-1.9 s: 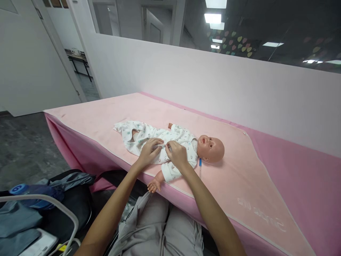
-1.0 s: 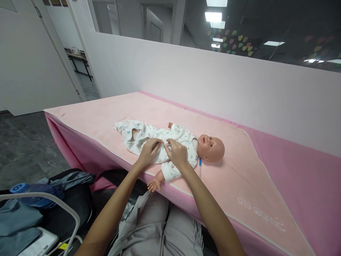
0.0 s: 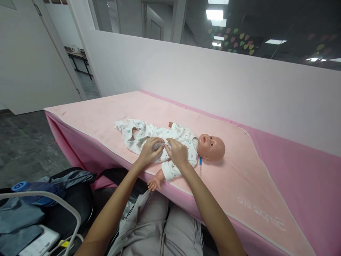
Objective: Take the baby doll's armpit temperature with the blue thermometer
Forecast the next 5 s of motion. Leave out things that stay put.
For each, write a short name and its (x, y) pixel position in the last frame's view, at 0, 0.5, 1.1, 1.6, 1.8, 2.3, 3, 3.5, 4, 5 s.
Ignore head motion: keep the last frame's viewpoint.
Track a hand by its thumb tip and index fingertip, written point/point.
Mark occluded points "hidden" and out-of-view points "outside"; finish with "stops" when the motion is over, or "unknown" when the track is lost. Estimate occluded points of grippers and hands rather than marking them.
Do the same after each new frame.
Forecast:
blue-capped thermometer: (201, 166) (201, 166) (201, 166) (204, 175) (208, 175) (197, 166) (286, 197) (221, 166) (199, 170) (197, 159)
left hand: (163, 145)/(165, 144) (159, 146)/(164, 142) (164, 125)/(168, 122) (168, 126)/(169, 124) (168, 125)/(169, 123) (168, 125)/(169, 124) (168, 126)/(169, 124) (168, 125)/(169, 124) (168, 125)/(168, 124) (172, 129)/(175, 128)
right hand: (166, 144)/(167, 140) (167, 143)/(167, 142) (201, 176)/(204, 174) (213, 182)/(210, 182) (214, 173)/(211, 178) (200, 159)/(197, 168) (240, 148)/(241, 144) (230, 150)/(233, 142) (222, 151)/(217, 151) (187, 172)/(194, 158)

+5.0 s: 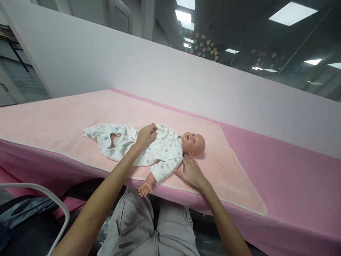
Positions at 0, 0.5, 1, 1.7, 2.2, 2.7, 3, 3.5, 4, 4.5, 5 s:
left hand: (156, 131)/(159, 130) (173, 139)/(174, 142) (173, 140)/(175, 141) (173, 140)/(176, 140) (173, 141)/(175, 141) stops
right hand: (175, 170)/(181, 156) (175, 141)/(171, 135) (176, 142)/(172, 136) stops

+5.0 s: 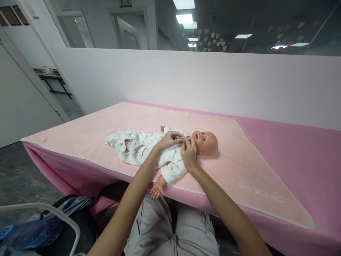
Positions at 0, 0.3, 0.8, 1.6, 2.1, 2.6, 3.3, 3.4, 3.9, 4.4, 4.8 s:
left hand: (183, 142)/(185, 139) (183, 140)/(184, 136) (180, 137)/(184, 135) (180, 137)/(184, 136) (168, 128)/(170, 133) (173, 147)/(174, 144) (172, 143)/(174, 141) (173, 148)/(175, 142) (172, 144)/(174, 142) stops
right hand: (186, 142)/(180, 138) (185, 142)/(179, 140) (183, 142)/(179, 139) (184, 142)/(179, 139) (174, 146)/(172, 141) (177, 145)/(171, 143) (176, 144)/(173, 142) (176, 144)/(173, 142) (177, 144)/(173, 144) stops

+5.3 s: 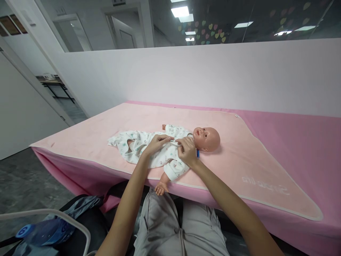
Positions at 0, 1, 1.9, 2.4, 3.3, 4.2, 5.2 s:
left hand: (172, 139)/(174, 140) (170, 137)/(174, 136) (171, 139)/(173, 138) (164, 132)/(166, 135) (166, 127)/(167, 121) (172, 128)/(173, 124) (170, 126)/(170, 130)
right hand: (182, 146)/(175, 143) (183, 143)/(177, 138) (198, 165)/(198, 163) (212, 161)/(209, 159) (184, 134)/(178, 128) (183, 134)/(177, 131) (182, 134)/(178, 133)

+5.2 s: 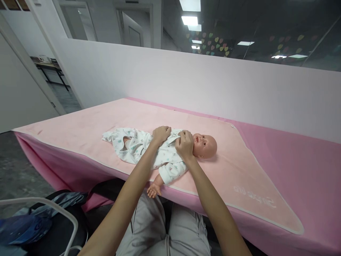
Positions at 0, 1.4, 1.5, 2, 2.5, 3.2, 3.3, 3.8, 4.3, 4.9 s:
right hand: (181, 138)/(177, 137) (214, 135)/(202, 138) (218, 135)/(207, 137) (213, 136)/(202, 137) (220, 136)/(210, 135) (221, 136)/(212, 135) (225, 136)/(218, 135) (212, 135)/(203, 137) (215, 134)/(212, 131) (212, 134)/(214, 130)

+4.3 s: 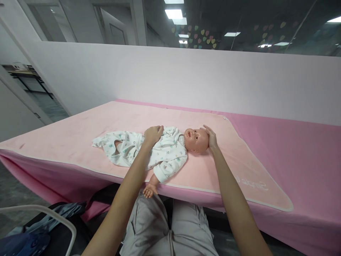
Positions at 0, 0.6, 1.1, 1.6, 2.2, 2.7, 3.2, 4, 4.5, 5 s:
left hand: (162, 127)/(161, 133) (162, 126)/(161, 133) (162, 127)/(161, 133) (162, 126)/(161, 133) (162, 127)/(161, 133) (162, 127)/(161, 133) (162, 127)/(161, 133) (157, 125)/(157, 126) (172, 137)/(174, 131) (166, 130)/(165, 135)
right hand: (207, 128)/(204, 126) (204, 129)/(206, 124) (203, 129)/(200, 130) (204, 129)/(195, 133) (204, 129)/(199, 128) (211, 127)/(208, 123) (207, 127)/(202, 127) (207, 128)/(200, 130) (205, 129)/(195, 132) (206, 129)/(204, 130)

